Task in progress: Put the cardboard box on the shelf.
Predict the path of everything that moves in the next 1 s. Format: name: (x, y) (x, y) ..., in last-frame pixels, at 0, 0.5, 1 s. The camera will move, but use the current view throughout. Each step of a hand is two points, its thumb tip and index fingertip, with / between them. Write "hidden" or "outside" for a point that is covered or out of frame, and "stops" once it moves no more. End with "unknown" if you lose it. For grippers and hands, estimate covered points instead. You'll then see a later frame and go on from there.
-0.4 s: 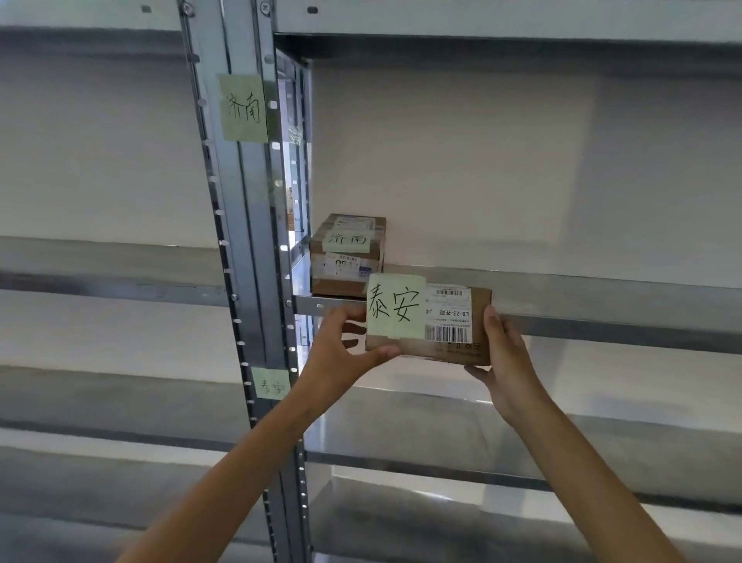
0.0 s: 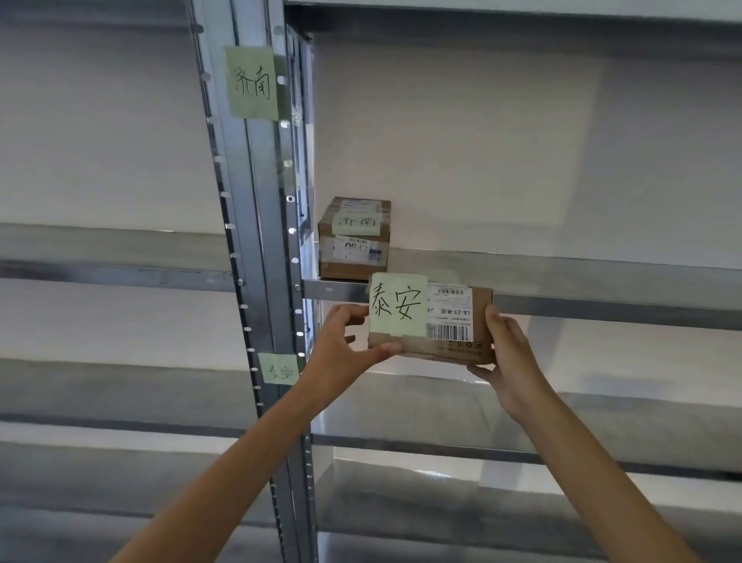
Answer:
cardboard box with green 泰安 note: (431, 320) (407, 366) (373, 374)
left hand: (397, 343)/(372, 310) (376, 379)/(354, 353) (341, 377)/(345, 375)
right hand: (488, 309)/(475, 318) (452, 354)/(447, 364) (404, 359)/(404, 368)

